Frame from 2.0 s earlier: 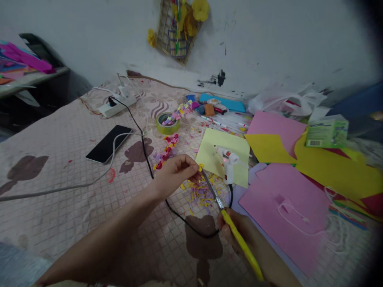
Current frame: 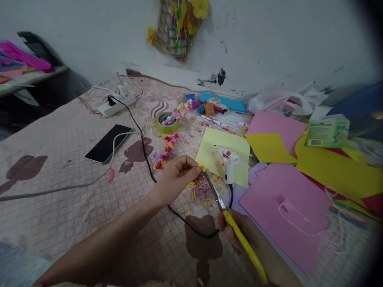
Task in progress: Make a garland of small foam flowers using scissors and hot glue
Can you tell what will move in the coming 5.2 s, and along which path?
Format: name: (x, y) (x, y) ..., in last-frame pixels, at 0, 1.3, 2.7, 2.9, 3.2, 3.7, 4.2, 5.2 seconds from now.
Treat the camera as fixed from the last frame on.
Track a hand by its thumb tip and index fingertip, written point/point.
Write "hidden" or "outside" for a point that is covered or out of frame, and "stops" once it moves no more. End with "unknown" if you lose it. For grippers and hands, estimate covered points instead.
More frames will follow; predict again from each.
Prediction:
scissors with yellow and red handles: (226, 214) (224, 214) (222, 214) (222, 214) (223, 213) (224, 211) (226, 212) (228, 205)
small yellow foam flower: (203, 167) (203, 166) (203, 167) (203, 167) (203, 169) (203, 173) (203, 178) (198, 167)
left hand: (205, 169)/(200, 172) (205, 168)/(200, 172) (205, 168)/(201, 172) (205, 169)/(201, 172) (205, 170)/(200, 174) (206, 175)/(201, 178) (206, 178)/(202, 182) (199, 167)/(195, 169)
right hand: (219, 223)/(226, 234) (215, 227)/(220, 233) (211, 224)/(219, 231) (213, 224)/(211, 222) (211, 225)/(219, 232) (232, 221)/(218, 234) (220, 223)/(224, 232) (223, 217)/(229, 212)

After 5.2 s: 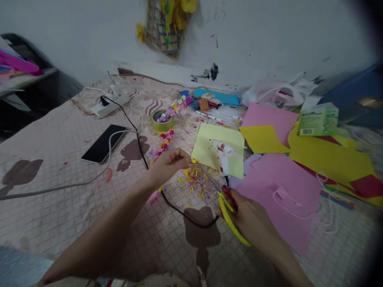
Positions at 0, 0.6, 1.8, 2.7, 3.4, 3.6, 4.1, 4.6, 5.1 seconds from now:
scissors with yellow and red handles: (223, 195) (225, 194) (236, 203) (234, 207) stops
small yellow foam flower: (193, 161) (187, 164) (189, 179) (199, 188) stops
left hand: (193, 160)/(190, 163) (187, 164)/(185, 168) (191, 180)/(187, 183) (198, 190)/(196, 192) stops
right hand: (219, 207)/(225, 202) (230, 205)/(235, 197) (239, 199)/(232, 196) (203, 188)/(204, 194) (202, 195)/(199, 197) (202, 194)/(199, 196) (204, 194)/(200, 196) (203, 195)/(198, 195) (206, 192)/(202, 193)

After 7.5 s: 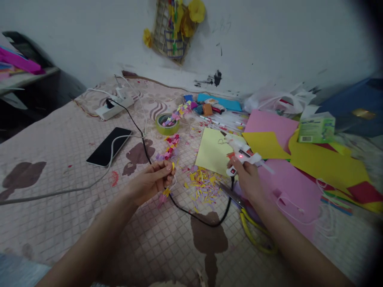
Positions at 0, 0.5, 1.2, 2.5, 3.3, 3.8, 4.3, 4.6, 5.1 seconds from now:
small yellow foam flower: (174, 167) (177, 169) (172, 167) (172, 169) (175, 174) (176, 179) (169, 171) (159, 182) (157, 193)
white hot glue gun: (242, 151) (281, 141) hidden (221, 180) (236, 148) (236, 151) stops
left hand: (173, 169)/(171, 170) (177, 173)/(174, 173) (174, 173)/(172, 173) (173, 174)/(170, 175) (176, 178)/(176, 175) (174, 181)/(176, 180) (167, 174)/(167, 175) (158, 183)/(155, 183) (165, 205)/(168, 206)
right hand: (233, 158)/(230, 167) (264, 147)/(256, 152) unknown

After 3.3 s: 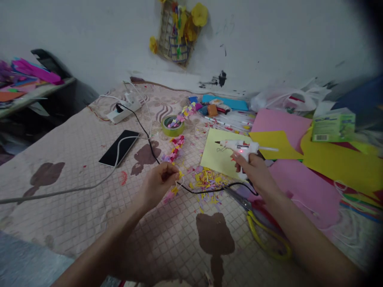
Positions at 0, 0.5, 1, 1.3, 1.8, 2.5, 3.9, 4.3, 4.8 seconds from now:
small yellow foam flower: (180, 174) (181, 179) (174, 171) (165, 182) (163, 192) (161, 209) (192, 192) stops
short string of foam flowers: (172, 192) (172, 192) (172, 192) (172, 192) (169, 194) (171, 208) (190, 199) stops
left hand: (181, 178)/(181, 175) (179, 181)/(181, 180) (172, 174)/(172, 175) (164, 182)/(161, 182) (170, 204)/(174, 205) (159, 209)/(160, 210) (188, 197)/(191, 198) (187, 197)/(190, 195) (184, 197)/(189, 194)
right hand: (234, 153)/(238, 166) (250, 153)/(251, 165) (217, 173)/(214, 173) (181, 176)/(180, 176) (182, 177)/(180, 179) (191, 192)/(189, 193) (195, 189)/(195, 188) stops

